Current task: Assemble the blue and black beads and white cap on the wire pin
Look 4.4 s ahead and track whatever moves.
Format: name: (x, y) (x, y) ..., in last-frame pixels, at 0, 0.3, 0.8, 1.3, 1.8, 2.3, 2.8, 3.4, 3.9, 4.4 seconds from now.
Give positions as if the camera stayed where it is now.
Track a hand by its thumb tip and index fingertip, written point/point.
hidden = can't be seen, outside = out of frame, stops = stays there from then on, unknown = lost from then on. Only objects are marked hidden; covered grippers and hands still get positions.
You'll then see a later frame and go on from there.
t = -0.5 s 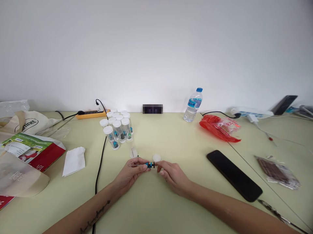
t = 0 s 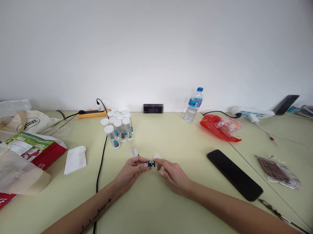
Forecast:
wire pin with blue and black beads: (150, 164) (150, 164) (149, 164) (150, 164) (149, 163) (152, 170) (153, 177) (143, 169) (132, 161) (151, 136)
left hand: (171, 169)/(171, 165) (171, 169)/(171, 165) (171, 169)/(171, 165) (171, 169)/(172, 165) (171, 169)/(171, 165) (174, 175)/(174, 172) (176, 177)/(179, 177) (175, 181)/(177, 192) (149, 155)/(152, 152) (161, 156)/(163, 148)
right hand: (184, 174)/(177, 165) (184, 174)/(177, 165) (184, 173)/(178, 170) (184, 175)/(176, 166) (184, 173)/(177, 167) (180, 176)/(178, 173) (181, 185)/(183, 187) (183, 181)/(175, 179) (183, 158)/(178, 158) (195, 139)/(190, 143)

